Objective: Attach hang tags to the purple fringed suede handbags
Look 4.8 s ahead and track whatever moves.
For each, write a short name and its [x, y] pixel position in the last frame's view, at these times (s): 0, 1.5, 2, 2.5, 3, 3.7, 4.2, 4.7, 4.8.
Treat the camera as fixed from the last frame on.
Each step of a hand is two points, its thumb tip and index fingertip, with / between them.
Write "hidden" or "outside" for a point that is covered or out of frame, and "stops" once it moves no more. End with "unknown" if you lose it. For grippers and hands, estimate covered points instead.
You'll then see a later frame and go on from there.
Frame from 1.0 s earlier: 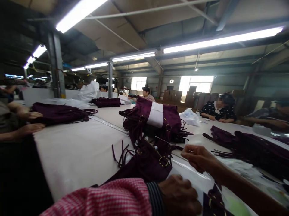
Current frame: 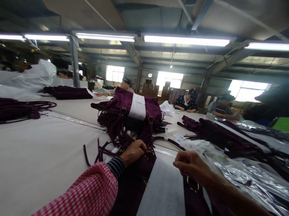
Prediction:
white barcode hang tag: hidden hidden hidden [165, 173] hidden hidden [158, 164] stops
left hand: [140, 153]/[145, 151] [148, 150]/[149, 150] [148, 149]/[150, 149] [147, 146]/[150, 141] [150, 146]/[153, 145] [154, 147]/[155, 149] [154, 150]/[156, 152] stops
right hand: [173, 163]/[177, 167] [156, 159]/[158, 162] [152, 160]/[152, 163] [156, 161]/[156, 160] [159, 167]/[157, 173] [158, 167]/[158, 171] [157, 154]/[159, 155] [154, 150]/[156, 153] [154, 150]/[156, 153]

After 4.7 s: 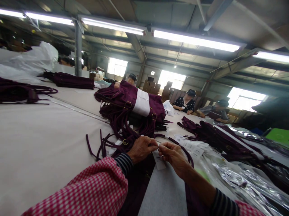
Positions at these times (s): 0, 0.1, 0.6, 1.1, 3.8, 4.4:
white barcode hang tag: [159, 160] [159, 160] [159, 163] [161, 164] [149, 163] [149, 163]
hang tag with cross design: hidden hidden hidden hidden [180, 136] [173, 129]
left hand: [157, 147]/[159, 148] [157, 146]/[159, 149] [158, 147]/[158, 151] [160, 146]/[157, 151] [152, 147]/[149, 148] [160, 142]/[160, 141]
right hand: [159, 146]/[160, 149] [159, 146]/[160, 149] [158, 145]/[159, 148] [160, 143]/[160, 147] [178, 127]/[178, 126] [178, 121]/[180, 125]

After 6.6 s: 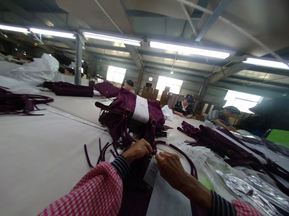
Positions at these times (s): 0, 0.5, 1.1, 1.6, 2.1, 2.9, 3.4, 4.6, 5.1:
hang tag with cross design: hidden hidden hidden [159, 170] [159, 168] [142, 162] [138, 161] [151, 150] [151, 150]
left hand: [147, 154]/[153, 154] [154, 151]/[151, 153] [146, 150]/[148, 151] [149, 146]/[148, 145] [150, 144]/[148, 144] [147, 140]/[146, 135] [140, 151]/[143, 151] [147, 143]/[145, 146] [148, 140]/[146, 144]
right hand: [162, 160]/[158, 163] [157, 157]/[155, 159] [157, 156]/[154, 156] [152, 151]/[151, 153] [153, 150]/[151, 152] [153, 162]/[147, 159] [148, 161]/[148, 163] [157, 152]/[157, 156] [159, 155]/[159, 159]

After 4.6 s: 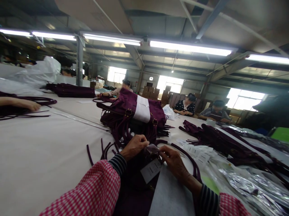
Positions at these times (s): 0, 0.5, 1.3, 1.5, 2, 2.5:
left hand: [149, 143]/[147, 146] [149, 140]/[148, 144] [151, 141]/[149, 146] [149, 141]/[148, 142] [148, 142]/[148, 144] [148, 142]/[152, 139]
right hand: [159, 152]/[159, 156] [161, 155]/[161, 159] [160, 155]/[161, 159] [156, 151]/[156, 153] [153, 150]/[151, 153] [154, 147]/[152, 149]

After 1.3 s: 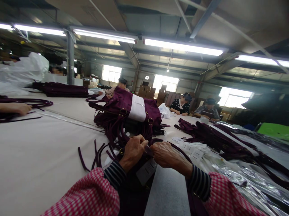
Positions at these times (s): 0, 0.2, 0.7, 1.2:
hang tag with cross design: [148, 151] [148, 150] [146, 147] [145, 144]
left hand: [146, 141]/[145, 146] [144, 140]/[143, 142] [143, 141]/[143, 143] [144, 142]/[148, 138]
right hand: [155, 154]/[156, 158] [152, 150]/[151, 152] [148, 149]/[146, 152] [149, 146]/[148, 148]

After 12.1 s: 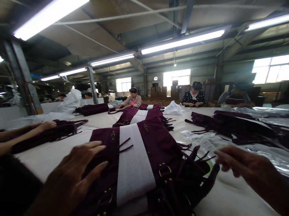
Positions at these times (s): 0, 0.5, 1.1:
right hand: [212, 157]/[211, 163] [172, 167]/[163, 155] [172, 167]/[164, 157]

